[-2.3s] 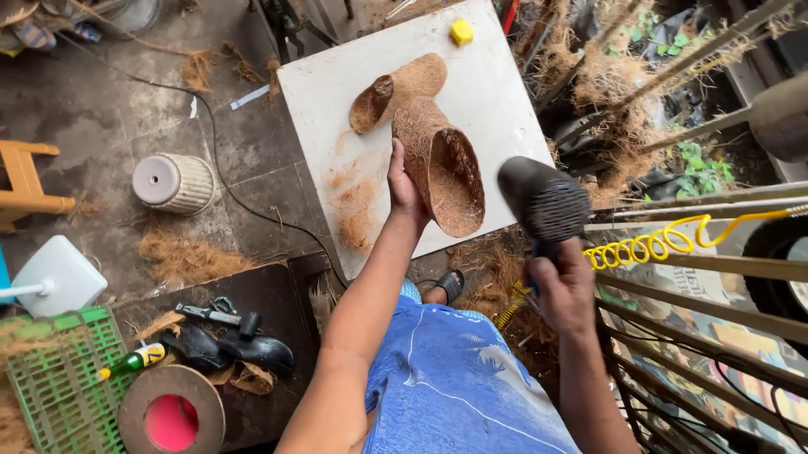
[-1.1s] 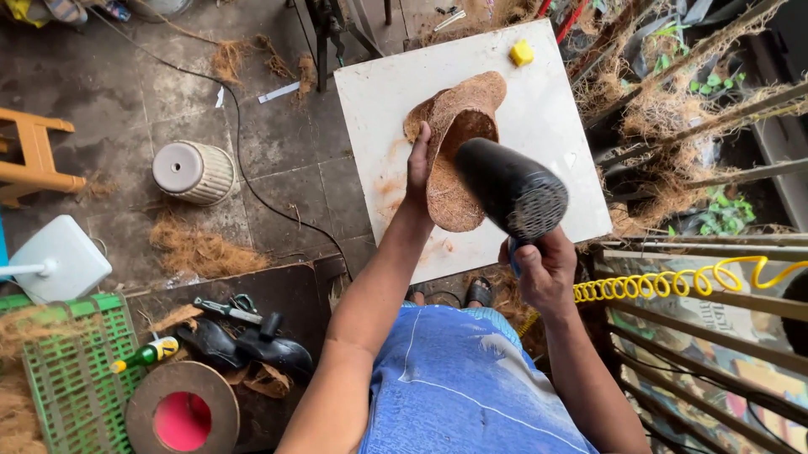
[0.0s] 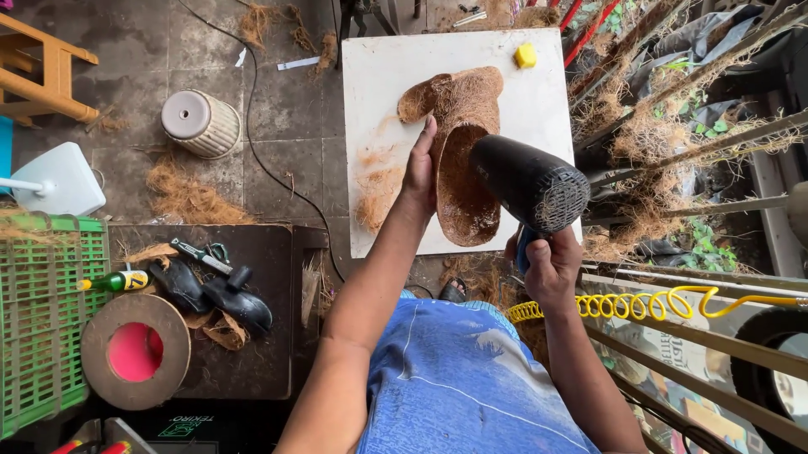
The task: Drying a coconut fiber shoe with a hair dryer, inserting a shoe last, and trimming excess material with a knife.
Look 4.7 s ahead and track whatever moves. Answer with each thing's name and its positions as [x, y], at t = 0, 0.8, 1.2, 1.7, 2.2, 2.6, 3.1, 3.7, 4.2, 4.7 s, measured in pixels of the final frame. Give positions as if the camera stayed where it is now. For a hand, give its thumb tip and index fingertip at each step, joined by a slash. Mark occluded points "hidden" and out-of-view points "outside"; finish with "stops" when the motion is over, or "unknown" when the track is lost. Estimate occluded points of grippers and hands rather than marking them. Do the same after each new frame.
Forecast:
coconut fiber shoe: [466, 158] [468, 153] [446, 130] [441, 122] [441, 119] [440, 117] [440, 115] [445, 113] [449, 116] [451, 115]
black hair dryer: [532, 188] [532, 185] [510, 191] [525, 180] [507, 186] [501, 182] [494, 176] [483, 171] stops
left hand: [441, 114]/[472, 118] [451, 124]/[464, 123] [402, 104]/[435, 96] [401, 106]/[435, 99] [402, 111]/[438, 107] [404, 111]/[441, 110] [400, 111]/[437, 107] [405, 114]/[440, 108] stops
right hand: [536, 243]/[522, 222] [536, 242]/[521, 218] [517, 243]/[503, 217] [541, 239]/[511, 220] [516, 241]/[496, 221] [510, 238]/[495, 213] [501, 233]/[485, 207] [488, 228]/[475, 202] stops

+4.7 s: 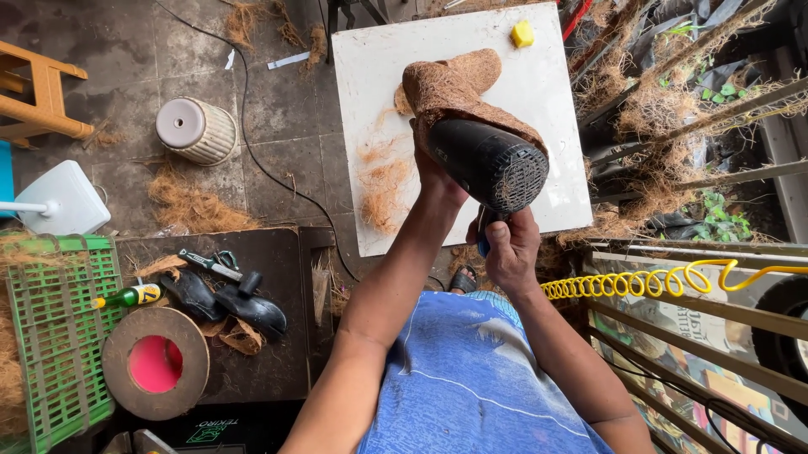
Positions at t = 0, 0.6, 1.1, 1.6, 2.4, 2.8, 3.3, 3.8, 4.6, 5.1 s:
coconut fiber shoe: [452, 107] [451, 106] [455, 106] [447, 108] [425, 105] [412, 109] [417, 113] [437, 127] stops
black hair dryer: [490, 166] [491, 167] [499, 165] [488, 168] [486, 183] [521, 188] [546, 184] [521, 176] [531, 156] [539, 151]
left hand: [410, 108]/[444, 97] [410, 110]/[443, 96] [414, 109]/[447, 96] [402, 106]/[434, 90] [382, 100]/[401, 83] [363, 90]/[375, 90] [363, 100]/[379, 94] [400, 107]/[407, 100] stops
right hand: [498, 223]/[484, 198] [500, 223]/[486, 200] [504, 226]/[490, 195] [499, 227]/[484, 202] [499, 234]/[484, 219] [526, 238]/[514, 219] [547, 233]/[533, 220] [529, 228]/[510, 216] [546, 210]/[518, 200] [558, 201]/[519, 197]

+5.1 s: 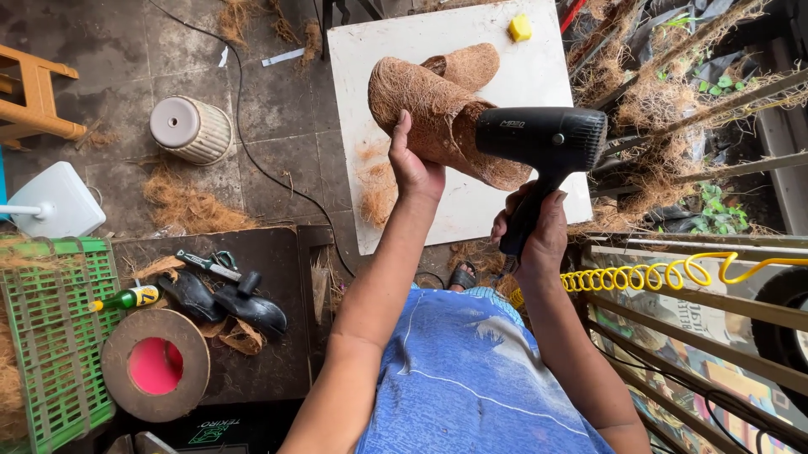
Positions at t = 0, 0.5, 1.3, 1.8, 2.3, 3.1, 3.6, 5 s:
coconut fiber shoe: [442, 121] [442, 122] [454, 129] [457, 128] [446, 120] [412, 106] [427, 112] [462, 136]
black hair dryer: [542, 144] [541, 141] [544, 147] [530, 148] [516, 149] [536, 166] [558, 158] [556, 145]
left hand: [402, 106]/[407, 97] [401, 107]/[410, 98] [406, 108]/[409, 113] [413, 105]/[414, 114] [396, 104]/[391, 110] [369, 108]/[359, 100] [386, 108]/[378, 98] [423, 127]/[414, 121]
right hand: [561, 194]/[521, 191] [560, 192]/[518, 187] [547, 207]/[519, 192] [536, 207]/[511, 192] [536, 204]/[503, 196] [543, 215]/[524, 208] [558, 206]/[540, 200] [560, 198]/[532, 189]

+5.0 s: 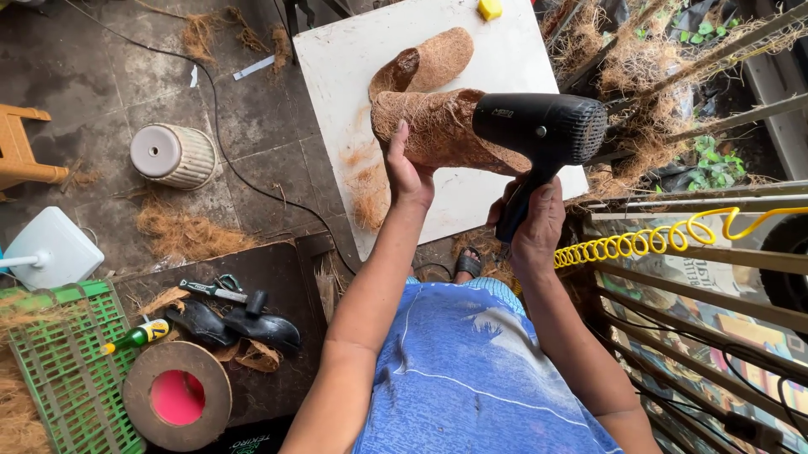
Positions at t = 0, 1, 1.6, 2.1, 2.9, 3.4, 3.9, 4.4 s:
coconut fiber shoe: [444, 130] [580, 164] [704, 244] [703, 248] [658, 171] [574, 149] [492, 142] [461, 138]
black hair dryer: [540, 132] outside outside outside hidden hidden hidden hidden
left hand: [403, 127]/[394, 121] [540, 129]/[545, 115] [669, 196]/[676, 178] [662, 199]/[672, 183] [607, 143]/[612, 119] [522, 137]/[524, 110] [457, 134]/[447, 107] [417, 134]/[423, 118]
right hand: [552, 187]/[523, 180] outside outside outside outside [645, 179]/[618, 176] [530, 163]/[516, 169] [507, 160]/[489, 165]

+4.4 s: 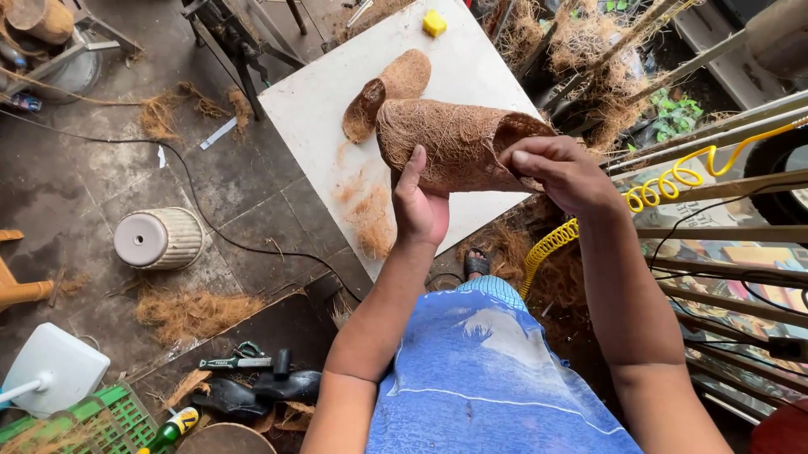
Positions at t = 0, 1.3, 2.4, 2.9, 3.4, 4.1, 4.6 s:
coconut fiber shoe: [465, 148] [420, 157] [390, 186] [338, 225] [264, 317] [123, 412] [146, 383]
left hand: [420, 154]/[421, 138] [385, 170]/[370, 150] [377, 231]/[339, 200] [323, 277]/[299, 262] [213, 371]/[189, 352] outside [132, 426]/[126, 400]
right hand: [516, 156]/[501, 165] [466, 152]/[451, 153] [411, 202]/[435, 204] [377, 146]/[373, 140] [279, 264]/[274, 267] [146, 351]/[136, 352] [139, 340]/[143, 335]

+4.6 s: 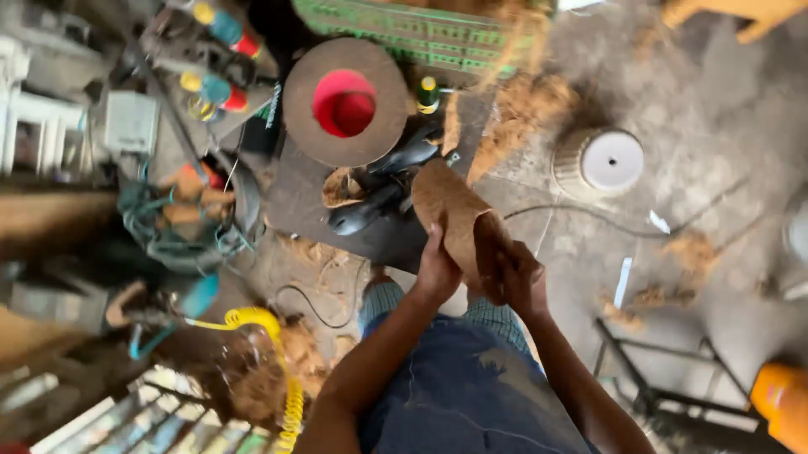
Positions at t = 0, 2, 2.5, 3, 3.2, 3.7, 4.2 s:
coconut fiber shoe: [462, 227] [464, 303] [472, 305] [474, 301] [479, 295] [497, 276] [511, 254]
black shoe last: [366, 211] hidden hidden [454, 217] [517, 246] [547, 239] [545, 233]
left hand: [436, 213]/[466, 202] [480, 320]/[458, 306] [486, 323]/[463, 313] [493, 318]/[464, 307] [499, 309]/[471, 296] [516, 295]/[487, 278] [514, 256]/[491, 240]

